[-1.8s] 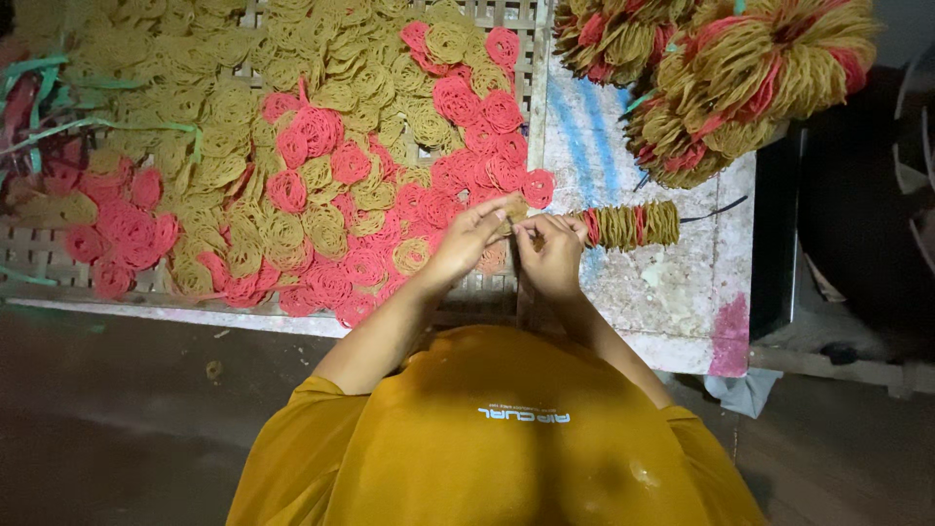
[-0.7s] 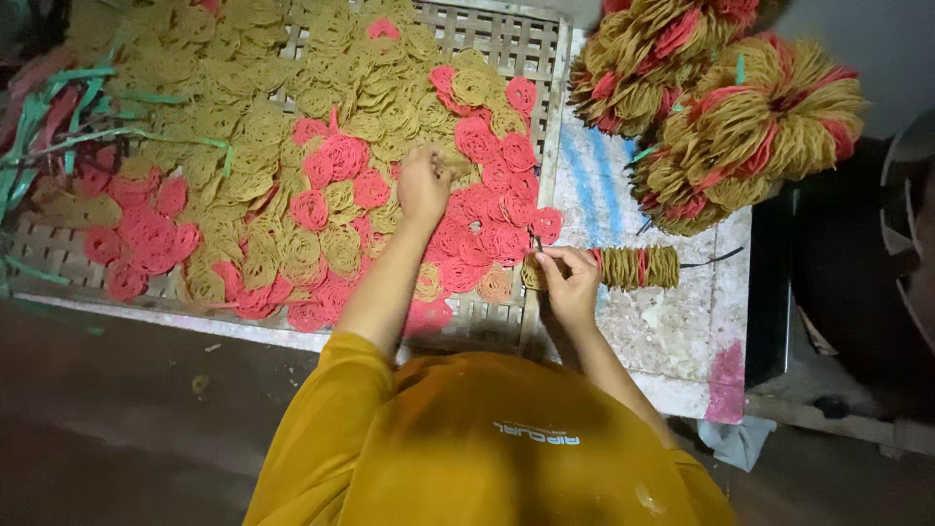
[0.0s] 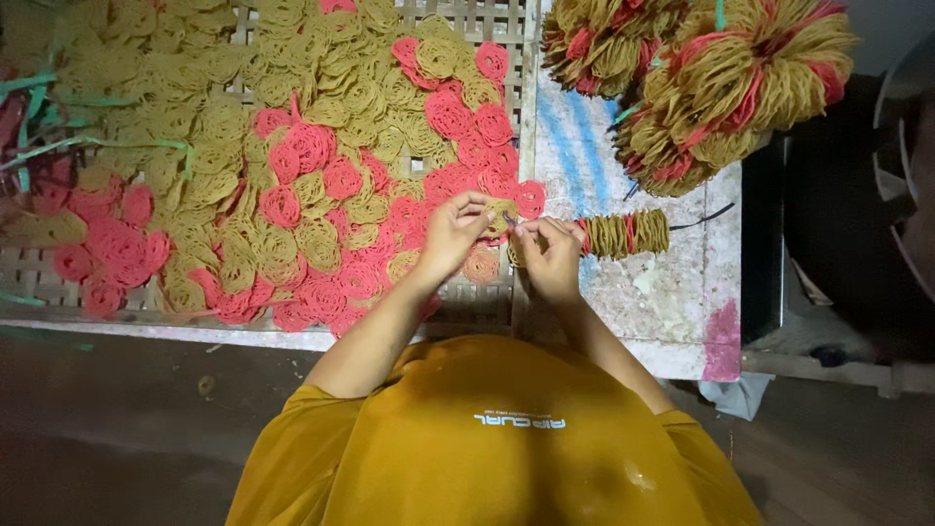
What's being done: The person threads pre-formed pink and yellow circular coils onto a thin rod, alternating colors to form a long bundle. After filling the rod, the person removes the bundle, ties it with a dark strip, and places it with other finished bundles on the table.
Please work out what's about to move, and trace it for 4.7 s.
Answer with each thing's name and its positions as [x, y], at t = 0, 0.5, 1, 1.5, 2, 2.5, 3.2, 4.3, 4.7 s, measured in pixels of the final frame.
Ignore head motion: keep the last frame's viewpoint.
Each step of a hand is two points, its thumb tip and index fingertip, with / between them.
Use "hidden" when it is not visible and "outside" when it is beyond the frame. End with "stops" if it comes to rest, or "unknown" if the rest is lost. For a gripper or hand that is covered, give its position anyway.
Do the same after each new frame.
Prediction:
yellow coil: [498, 216] [522, 226] [517, 245] [515, 246] [520, 246] hidden hidden hidden hidden
yellow coil: hidden hidden hidden [459, 160] [515, 207] [527, 242] [516, 244] [512, 249] hidden
yellow coil: hidden hidden hidden hidden hidden hidden hidden [495, 205] [510, 217]
left hand: [493, 211]/[498, 202] [513, 216]/[525, 211] [451, 142]/[421, 121] [448, 150]/[455, 136] [504, 208]/[516, 194] [516, 222]/[525, 215] [416, 117]/[400, 93] [480, 196]/[490, 189] [497, 221]/[504, 209]
right hand: [517, 230]/[520, 235] [528, 231]/[530, 226] [532, 232]/[527, 229] [520, 227]/[521, 226] [527, 224]/[526, 226] [556, 225]/[561, 209] [530, 229]/[523, 227] [515, 227]/[514, 227] [521, 230]/[522, 231]

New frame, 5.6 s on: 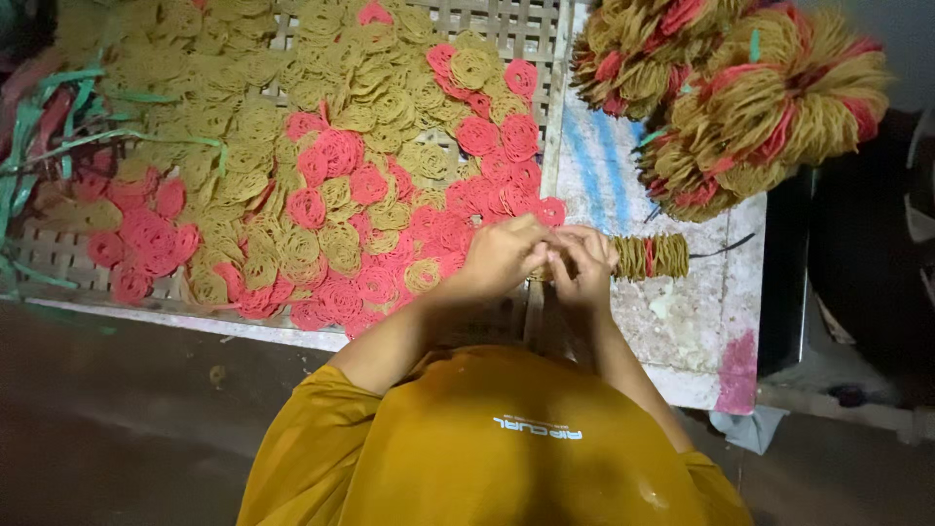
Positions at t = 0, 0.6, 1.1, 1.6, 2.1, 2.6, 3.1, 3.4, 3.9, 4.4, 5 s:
yellow coil: [434, 161] [448, 159] [522, 223] [531, 236] [529, 254] [528, 259] [534, 262] hidden hidden hidden hidden
yellow coil: hidden hidden hidden hidden hidden [444, 177] [525, 220] [534, 235] [539, 257] [536, 262] [528, 261]
left hand: [544, 249]/[552, 241] [448, 155]/[444, 146] [512, 221]/[524, 208] [524, 229]/[540, 227] [496, 198]/[502, 180] [429, 171]/[432, 159] [514, 220]/[528, 203] [522, 231]/[540, 226] [525, 222]/[536, 201] [517, 196]/[527, 185] [508, 210]/[517, 197]
right hand: [554, 252]/[555, 237] [540, 246]/[538, 246] [533, 242]/[537, 244] [538, 240]/[539, 241] [542, 242]/[542, 242] [535, 245]/[535, 245] [539, 243]/[539, 246] [543, 242]/[542, 241] [553, 247]/[551, 246] [549, 245]/[547, 246] [534, 238]/[535, 243]

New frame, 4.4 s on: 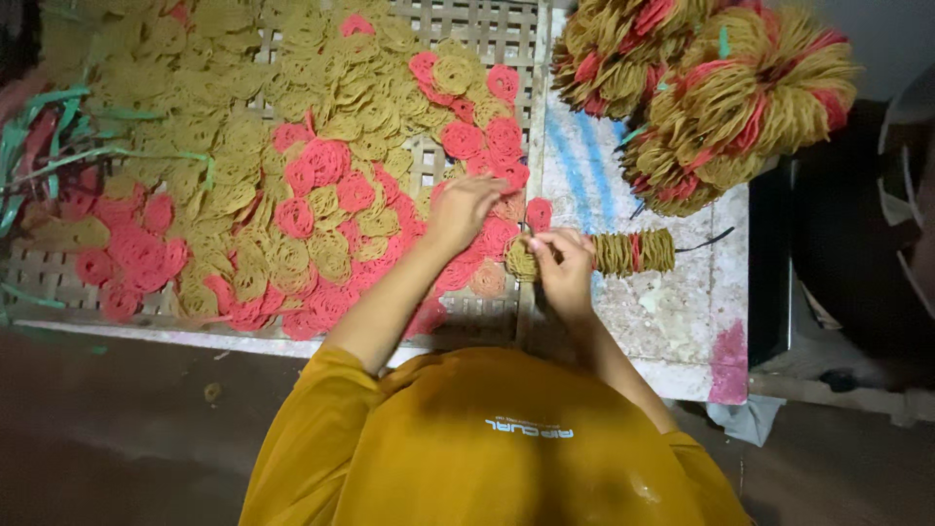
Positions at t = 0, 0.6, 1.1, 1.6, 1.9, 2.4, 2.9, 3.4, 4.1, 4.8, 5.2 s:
dark strip threaded with coils: [617, 253] [613, 249] [617, 248] [623, 248] [623, 252] [614, 246] [618, 249] [630, 249] [621, 251] [600, 245] [591, 246]
pink coil: [504, 202] [507, 213] [521, 226] [526, 250] [528, 245] [511, 256] [514, 256] [527, 257] hidden hidden hidden
pink coil: [463, 140] [463, 140] [463, 140] [463, 140] [470, 137] [471, 187] [508, 218] [521, 236] [496, 263] stops
left hand: [500, 195]/[510, 184] [492, 209]/[501, 196] [503, 219]/[524, 217] [540, 218]/[550, 197] [456, 137]/[475, 115] [459, 187]/[464, 176] [501, 223]/[511, 203] [514, 229]/[533, 219] [484, 227]/[491, 213] [482, 243]/[486, 225] [485, 238]/[484, 234]
right hand: [533, 241]/[532, 242] [518, 236]/[520, 240] [523, 233]/[526, 236] [539, 237]/[538, 234] [544, 238]/[540, 243] [513, 240]/[514, 239] [520, 236]/[519, 240] [535, 241]/[538, 241] [556, 233]/[555, 227] [501, 236]/[506, 229] [625, 220]/[620, 206]

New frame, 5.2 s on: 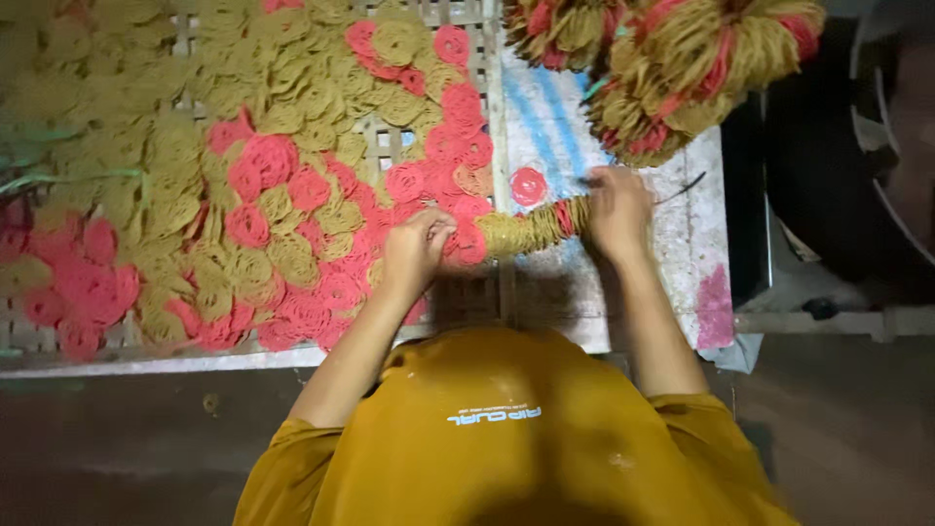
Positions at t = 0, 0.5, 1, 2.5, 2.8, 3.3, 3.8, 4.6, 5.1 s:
dark strip threaded with coils: [562, 221] [602, 226] [595, 225] [641, 217] [624, 221] [617, 216] [602, 216] [599, 213] [604, 223]
pink coil: [466, 243] [503, 248] hidden [562, 234] [545, 255] [536, 247] hidden hidden hidden
yellow coil: hidden hidden hidden hidden hidden hidden hidden [411, 204] [456, 206]
left hand: [451, 227]/[449, 222] [502, 230]/[494, 227] [483, 252]/[492, 243] [526, 225]/[542, 224] [499, 245]/[512, 241] [486, 238]/[489, 233] [408, 161]/[408, 158] [398, 201]/[395, 197] [450, 217]/[453, 196]
right hand: [596, 188]/[589, 173] [509, 241]/[503, 222] [482, 247]/[472, 240] [738, 189]/[734, 189] [715, 183]/[711, 174] [573, 217]/[569, 197] [491, 236]/[488, 235] [469, 235]/[470, 231] [485, 234]/[486, 234]

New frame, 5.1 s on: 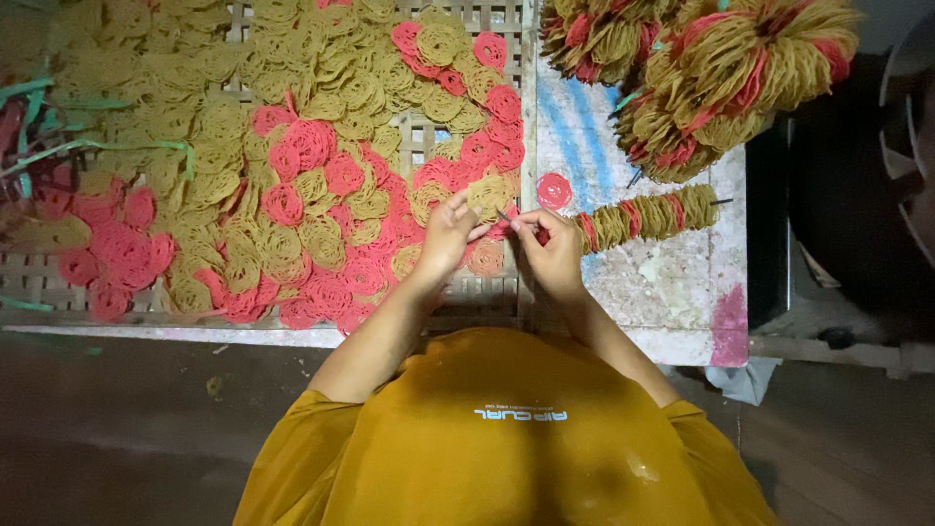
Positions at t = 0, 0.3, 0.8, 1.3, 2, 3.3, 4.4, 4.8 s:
yellow coil: [489, 196] [494, 201] [523, 227] [530, 249] [521, 247] hidden hidden hidden
yellow coil: hidden hidden hidden hidden [405, 125] [510, 219] hidden hidden
yellow coil: [428, 202] [428, 202] [428, 202] [428, 202] [428, 202] [428, 202] [424, 209] [470, 212]
left hand: [482, 205]/[487, 186] [486, 213]/[493, 192] [506, 225]/[522, 214] [479, 198]/[488, 177] [440, 132]/[441, 125] [503, 221]/[514, 210] [419, 229]/[431, 191] [458, 220]/[468, 195]
right hand: [517, 222]/[518, 223] [519, 224]/[518, 225] [527, 228]/[523, 219] [548, 230]/[538, 225] [524, 227]/[520, 226] [522, 220]/[520, 220] [503, 237]/[500, 236] [503, 241]/[502, 240]

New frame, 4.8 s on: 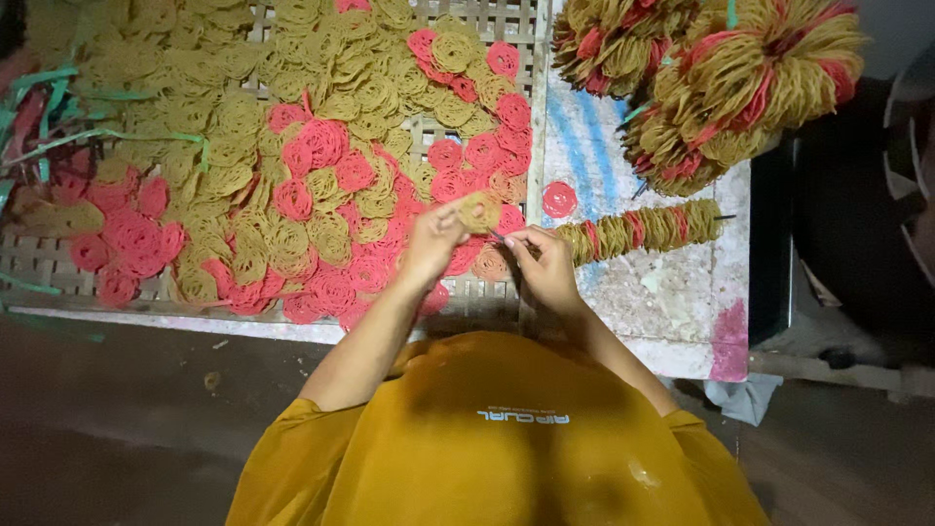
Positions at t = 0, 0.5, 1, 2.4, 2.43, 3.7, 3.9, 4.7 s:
yellow coil: [478, 212] [524, 232] [513, 256] hidden hidden hidden hidden hidden
yellow coil: hidden hidden hidden [518, 225] [517, 225] [520, 249] stops
yellow coil: hidden hidden hidden hidden hidden [505, 218] [508, 217] [535, 226]
left hand: [466, 220]/[476, 196] [502, 244]/[515, 230] [500, 218]/[513, 199] [502, 248]/[519, 218] [501, 246]/[519, 216] [491, 211]/[492, 203] [493, 220]/[491, 215] [524, 233]/[528, 226]
right hand: [509, 241]/[508, 241] [525, 241]/[516, 239] [519, 242]/[517, 236] [520, 233]/[530, 236] [520, 234]/[531, 236] [527, 233]/[535, 235] [525, 234]/[534, 237] [538, 239]/[537, 234]

